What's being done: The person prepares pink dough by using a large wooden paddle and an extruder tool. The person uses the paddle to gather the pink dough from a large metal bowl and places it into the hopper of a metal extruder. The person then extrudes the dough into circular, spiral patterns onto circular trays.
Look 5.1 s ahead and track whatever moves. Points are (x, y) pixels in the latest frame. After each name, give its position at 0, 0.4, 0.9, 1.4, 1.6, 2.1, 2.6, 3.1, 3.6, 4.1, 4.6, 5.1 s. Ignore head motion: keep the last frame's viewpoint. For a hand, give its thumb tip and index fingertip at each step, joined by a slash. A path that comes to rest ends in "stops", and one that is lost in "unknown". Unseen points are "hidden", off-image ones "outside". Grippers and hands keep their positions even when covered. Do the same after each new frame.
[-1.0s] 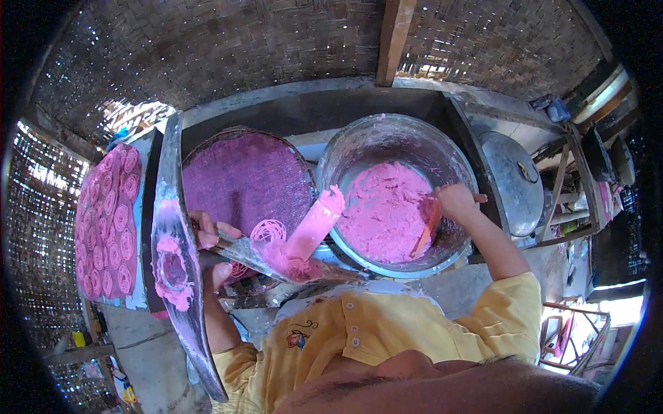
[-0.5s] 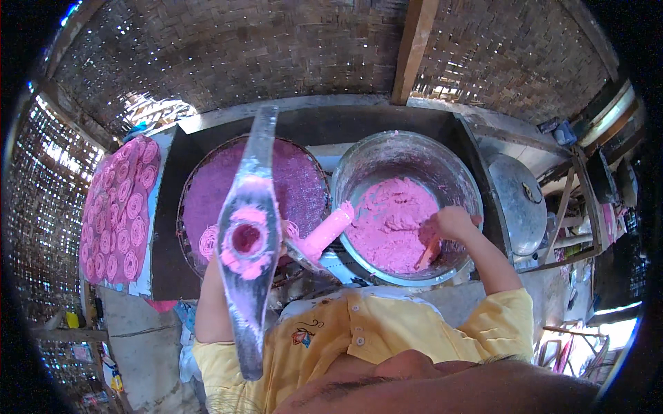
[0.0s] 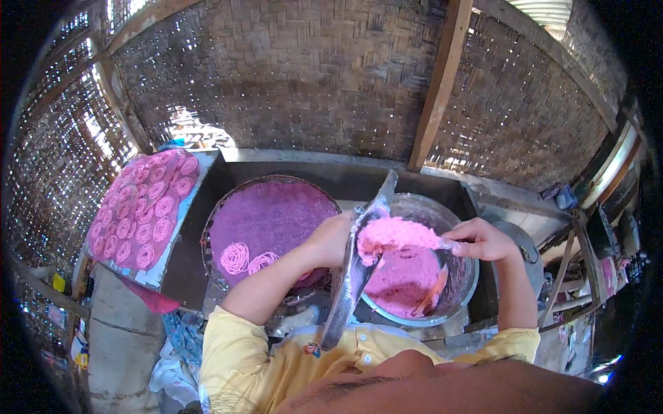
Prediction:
metal extruder barrel with long handles: (358, 250) (361, 248) (353, 241) (348, 233) (347, 231) (361, 244) (352, 241) (351, 217) (355, 217) (351, 217) (233, 206) (250, 258)
dough-coated extruder plunger with handles: hidden hidden hidden (332, 272) hidden hidden hidden (371, 255) (372, 257) (365, 270) (317, 268) (368, 275)
wooden-handled dough paddle: (430, 241) (439, 220) (443, 222) (435, 225) (434, 217) (433, 232) (422, 240) (400, 236) (412, 241) (424, 223) (448, 288) (418, 297)
left hand: (374, 256)/(371, 226) (374, 246)/(370, 224) (370, 235)/(368, 218) (356, 226)/(356, 213) (355, 225)/(357, 210) (363, 238)/(359, 224) (363, 238)/(359, 224) (365, 215)/(369, 201) (348, 214)/(350, 203) (361, 204)/(371, 195) (259, 232)/(261, 207) (278, 235)/(287, 210)
right hand: (454, 254)/(443, 238) (410, 241)/(401, 224) (455, 235)/(461, 223) (449, 235)/(455, 223) (453, 228)/(460, 217) (446, 238)/(454, 229) (411, 245)/(402, 239) (407, 252)/(411, 245) (406, 253)/(413, 246) (425, 242)/(430, 234) (431, 274)/(440, 262) (403, 281)/(347, 281)

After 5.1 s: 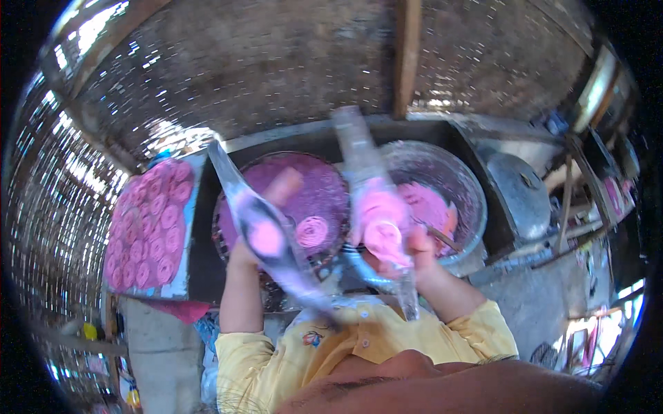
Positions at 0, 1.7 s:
metal extruder barrel with long handles: (264, 236) (313, 217)
dough-coated extruder plunger with handles: (380, 223) (348, 167)
left hand: (286, 206)/(287, 181) (237, 161)/(259, 63)
right hand: (414, 220)/(362, 234) (392, 195)/(356, 200)

